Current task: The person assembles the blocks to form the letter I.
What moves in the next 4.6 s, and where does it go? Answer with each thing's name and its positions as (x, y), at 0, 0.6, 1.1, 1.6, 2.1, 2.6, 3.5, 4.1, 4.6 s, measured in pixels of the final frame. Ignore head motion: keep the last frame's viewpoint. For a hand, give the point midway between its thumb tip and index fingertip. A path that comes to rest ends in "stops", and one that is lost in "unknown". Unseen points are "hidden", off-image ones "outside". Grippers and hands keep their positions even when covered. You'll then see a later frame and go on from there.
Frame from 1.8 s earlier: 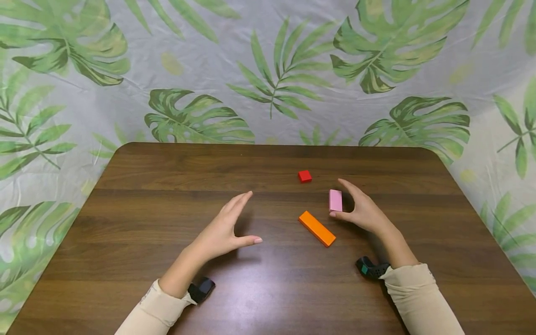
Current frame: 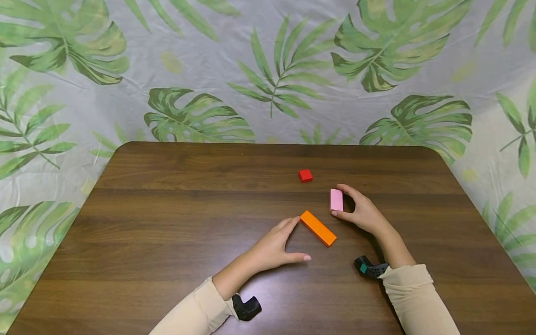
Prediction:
long orange block: (318, 228) (318, 228) (320, 229) (323, 229) (324, 230) (323, 229) (307, 218) (291, 217) (280, 216)
left hand: (308, 234) (312, 229) (316, 229) (322, 228) (324, 227) (323, 226) (308, 217) (293, 216) (281, 215)

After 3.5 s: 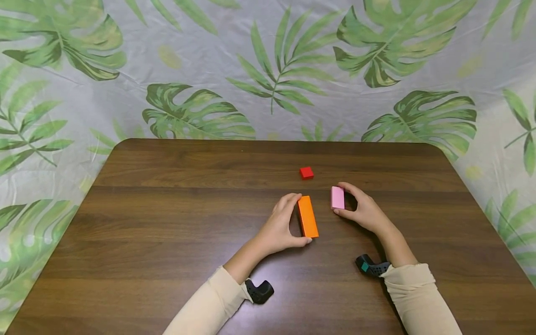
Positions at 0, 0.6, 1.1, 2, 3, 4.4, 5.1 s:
long orange block: (308, 217) (292, 216) (280, 214) (275, 215) stops
pink rectangular block: (338, 197) (338, 197) (338, 197) (338, 197) (338, 198) (330, 200) (315, 211)
left hand: (309, 216) (293, 214) (282, 213) (277, 213) stops
right hand: (339, 196) (339, 196) (339, 196) (339, 196) (341, 197) (334, 200) (319, 212)

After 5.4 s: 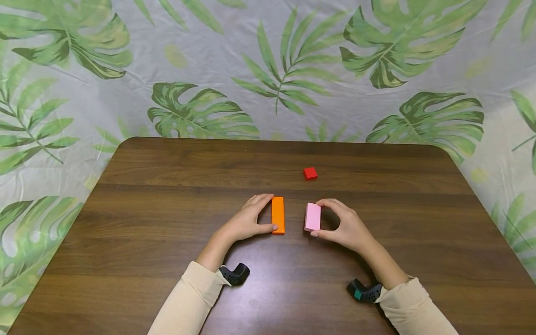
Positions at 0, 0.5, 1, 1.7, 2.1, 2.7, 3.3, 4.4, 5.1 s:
pink rectangular block: (312, 217) (302, 228) (293, 241) (284, 252) (282, 254) (280, 254) (279, 251) stops
right hand: (317, 219) (306, 230) (296, 242) (288, 253) (286, 255) (284, 254) (284, 251) stops

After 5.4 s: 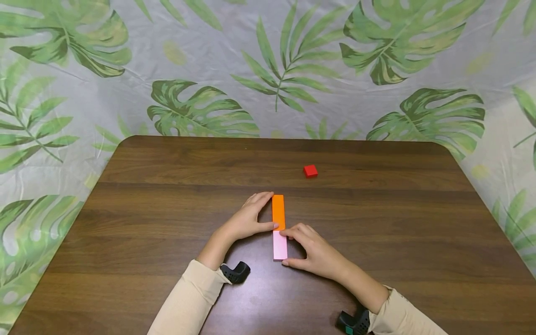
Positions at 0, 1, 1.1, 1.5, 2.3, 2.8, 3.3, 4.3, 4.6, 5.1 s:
right hand: (285, 247) (284, 247) (284, 247) (287, 239) (300, 206) (309, 186) (314, 174) (313, 172) (312, 173) (306, 174)

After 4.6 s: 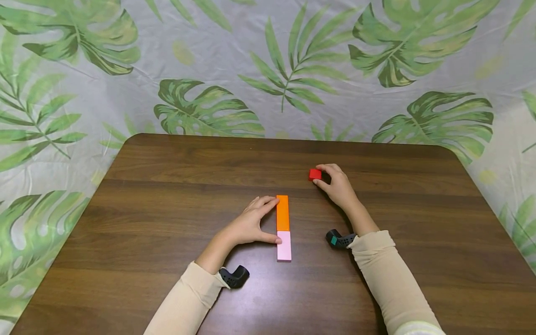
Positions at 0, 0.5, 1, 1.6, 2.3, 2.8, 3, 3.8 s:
small red square block: (315, 174) (308, 174) (299, 175) (288, 177) (282, 181) stops
right hand: (317, 174) (311, 175) (302, 176) (291, 178) (286, 181) stops

